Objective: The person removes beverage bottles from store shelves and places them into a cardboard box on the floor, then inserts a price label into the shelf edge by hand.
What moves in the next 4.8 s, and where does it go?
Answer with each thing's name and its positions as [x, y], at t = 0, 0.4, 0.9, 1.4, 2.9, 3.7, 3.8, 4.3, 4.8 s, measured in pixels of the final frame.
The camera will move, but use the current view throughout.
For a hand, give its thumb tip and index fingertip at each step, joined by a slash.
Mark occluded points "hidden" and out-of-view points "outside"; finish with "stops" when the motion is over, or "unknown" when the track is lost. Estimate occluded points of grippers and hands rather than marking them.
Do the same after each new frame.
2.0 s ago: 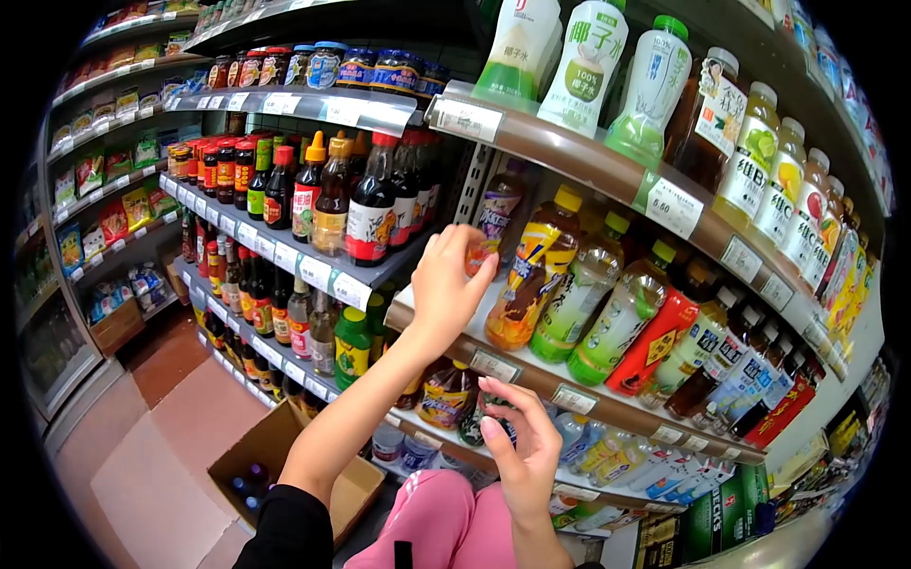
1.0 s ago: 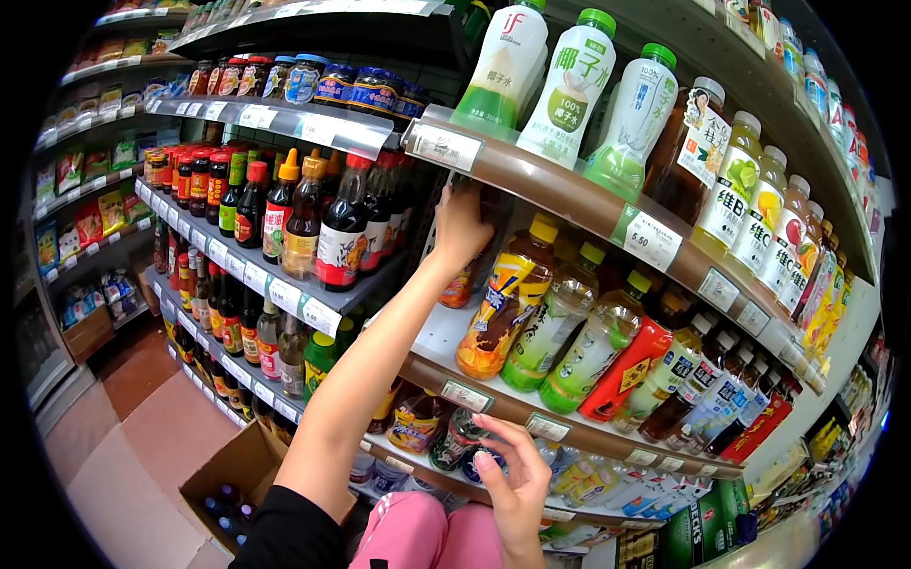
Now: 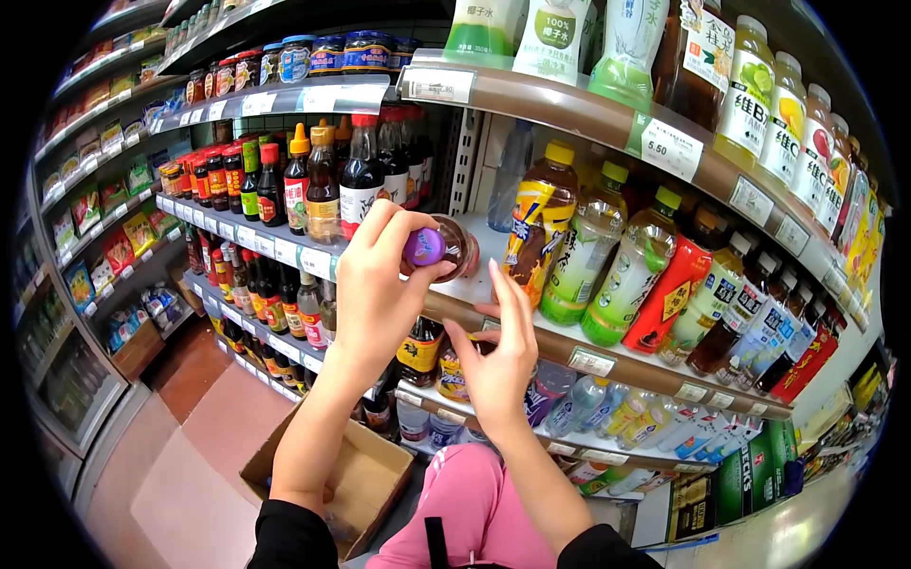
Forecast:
purple-capped iced tea bottle: [443, 248] [455, 265] [357, 354] [322, 430] [326, 494] [325, 492] [318, 486] [305, 493] [305, 493]
left hand: [439, 264]/[428, 230] [444, 280]/[443, 244] [347, 393]/[354, 355] [321, 425]/[308, 402] [331, 500]/[321, 493] [331, 497]/[323, 491] [337, 489]/[328, 483] [382, 391]/[380, 372] [494, 191]/[485, 177]
right hand: [451, 326]/[490, 267] [433, 293]/[476, 238] [348, 380]/[394, 304] [318, 453]/[333, 412] [362, 520]/[357, 493] [353, 523]/[347, 496] [353, 519]/[347, 491] [402, 459]/[405, 425] [487, 453]/[497, 416]

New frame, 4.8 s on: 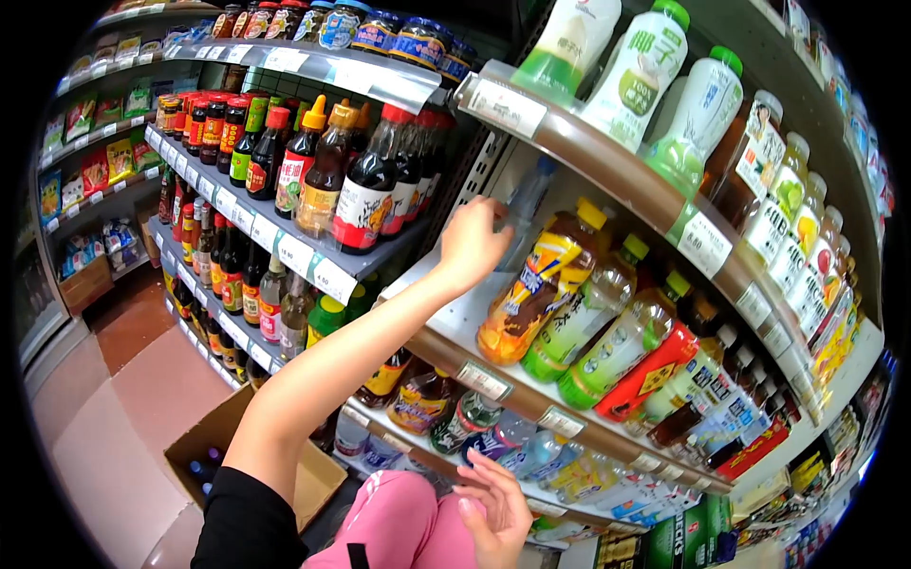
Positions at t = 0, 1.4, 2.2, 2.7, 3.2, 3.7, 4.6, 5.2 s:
blue-capped clear water bottle: [522, 213] [498, 227] [454, 310] [448, 319] [432, 358] [321, 441] [280, 479] [269, 507]
left hand: [506, 230]/[500, 213] [504, 232]/[486, 199] [450, 320]/[446, 276] [422, 347]/[427, 291] [393, 366]/[403, 298] [329, 460]/[301, 405] [279, 468]/[265, 446] [268, 506]/[254, 493]
right hand: [455, 503]/[470, 467] [502, 450]/[522, 407] [443, 348]/[482, 285] [437, 360]/[462, 330] [421, 444]/[442, 410] [297, 411]/[332, 396] [266, 461]/[284, 449] [301, 497]/[305, 477]

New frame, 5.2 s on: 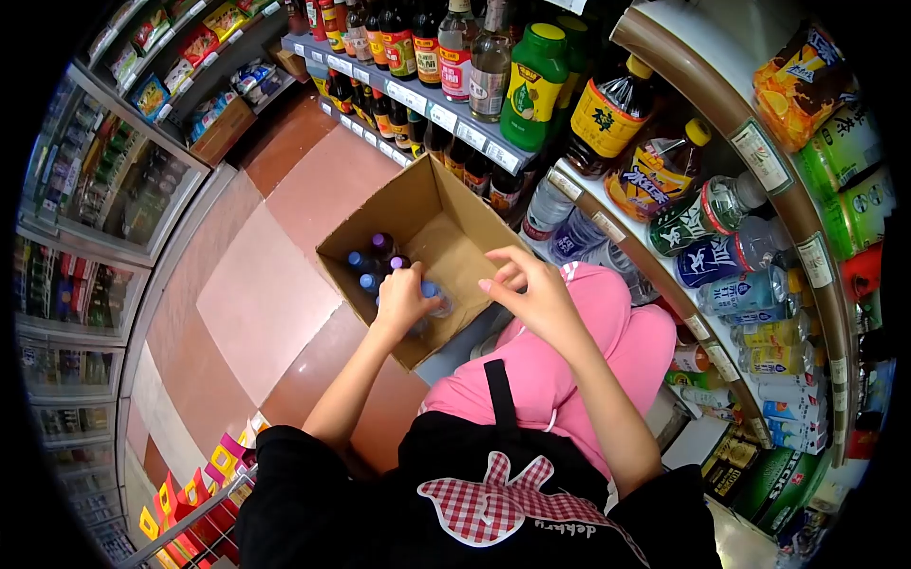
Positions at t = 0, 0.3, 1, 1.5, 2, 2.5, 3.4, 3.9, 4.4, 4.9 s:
blue-capped clear water bottle: [433, 299] [430, 316] [430, 334] [431, 338] stops
yellow-capped iced tea bottle: [800, 88] [800, 88] [800, 88] [800, 88] [800, 88] [800, 88] [769, 58] [778, 54] [787, 76] [769, 61]
left hand: [432, 298]/[419, 282] [431, 323]/[418, 303] [422, 333]/[423, 330] [426, 335]/[427, 335] [424, 326]/[424, 323] [529, 234]/[523, 224] unknown
right hand: [481, 286]/[490, 259] [479, 302]/[485, 277] [462, 320]/[465, 298] [456, 326]/[457, 301] [455, 326]/[456, 302] [558, 280]/[563, 233] [801, 354]/[818, 304] [809, 326]/[827, 283] [848, 244]/[859, 174] [853, 261]/[847, 145]

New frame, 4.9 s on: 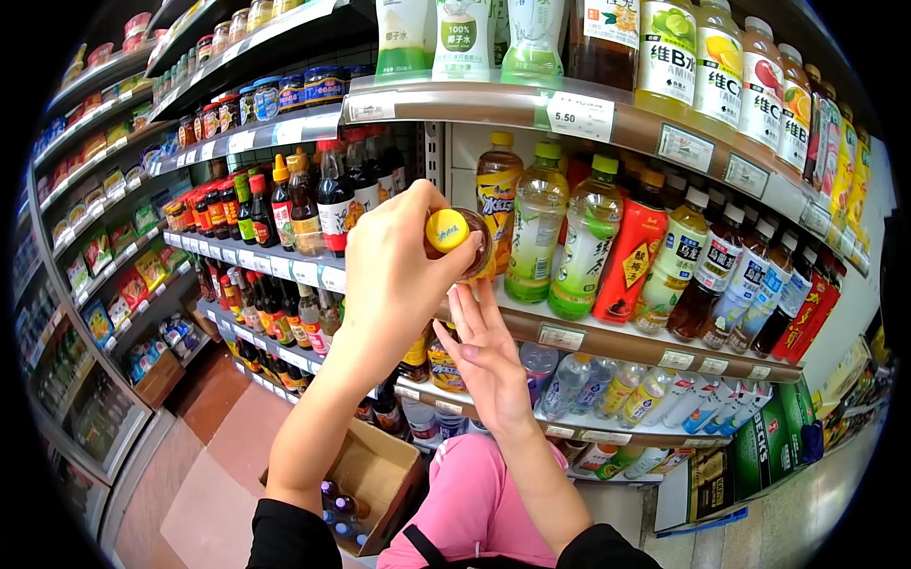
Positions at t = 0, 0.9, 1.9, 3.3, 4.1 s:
yellow-capped iced tea bottle: [464, 245] [332, 387] [336, 464] [328, 458] hidden
left hand: [471, 236]/[441, 224] [330, 361]/[310, 352] [333, 460]/[324, 451] [318, 456]/[315, 453] [325, 427]/[311, 411]
right hand: [459, 350]/[479, 276] [353, 457]/[350, 415] [360, 497]/[361, 470] [360, 485]/[360, 470] [347, 467]/[345, 446]

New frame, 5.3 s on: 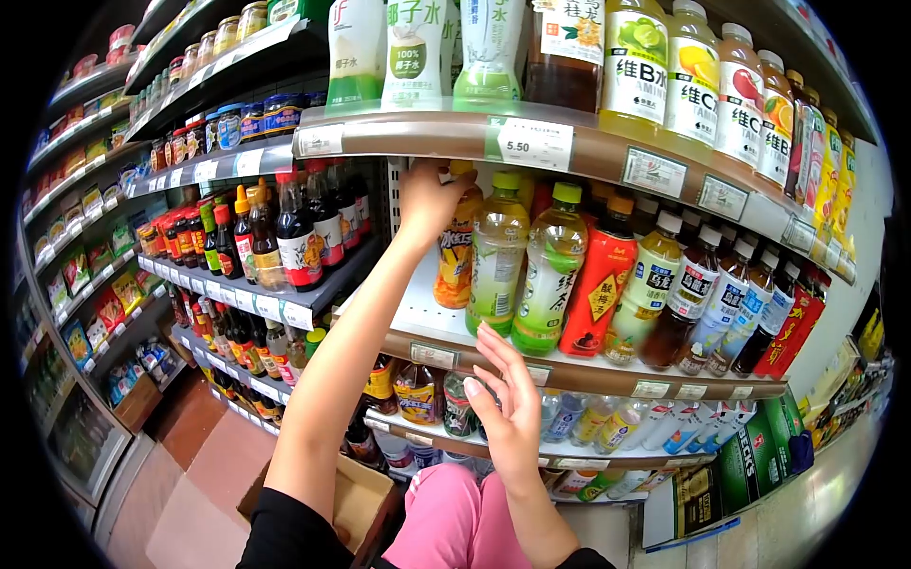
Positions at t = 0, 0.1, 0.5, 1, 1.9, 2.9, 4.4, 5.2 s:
yellow-capped iced tea bottle: [457, 245] [456, 244] [443, 245] [407, 259] [295, 449] [335, 511] [317, 502] [318, 503]
left hand: [473, 176]/[455, 162] [475, 175]/[458, 163] [450, 192]/[425, 177] [394, 228]/[370, 210] [286, 434]/[266, 415] [333, 513]/[322, 505] [315, 503]/[310, 496] [322, 495]/[308, 480]
right hand: [467, 381]/[483, 332] [472, 381]/[488, 333] [468, 388]/[483, 343] [418, 404]/[432, 354] [329, 480]/[324, 448] [335, 526]/[328, 511] stops

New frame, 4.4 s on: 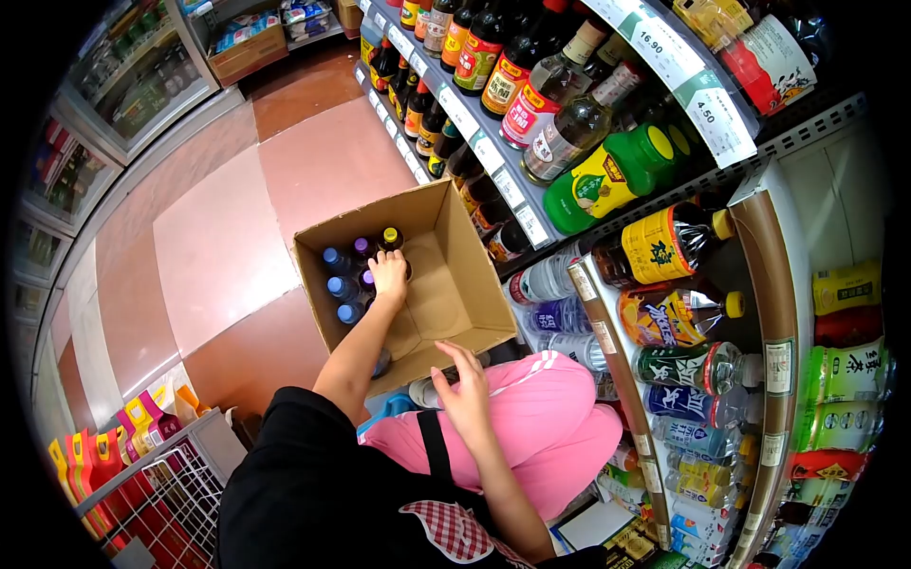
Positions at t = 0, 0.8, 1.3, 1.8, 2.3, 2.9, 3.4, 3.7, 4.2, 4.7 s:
green-capped green tea bottle: [847, 373] [847, 373] [847, 373] [847, 373] [847, 373] [864, 370] [872, 399] [865, 413] [840, 398] [773, 340]
left hand: [396, 271]/[396, 260] [422, 286]/[421, 258] [538, 332]/[544, 307] [798, 471]/[824, 457] unknown
right hand: [435, 370]/[441, 343] [438, 372]/[446, 343] [536, 406]/[563, 372] [687, 508]/[725, 484] [706, 535]/[741, 511] [704, 534]/[742, 509] [712, 531]/[758, 491] [797, 532]/[829, 447] [806, 534]/[842, 445] [778, 548]/[798, 402]

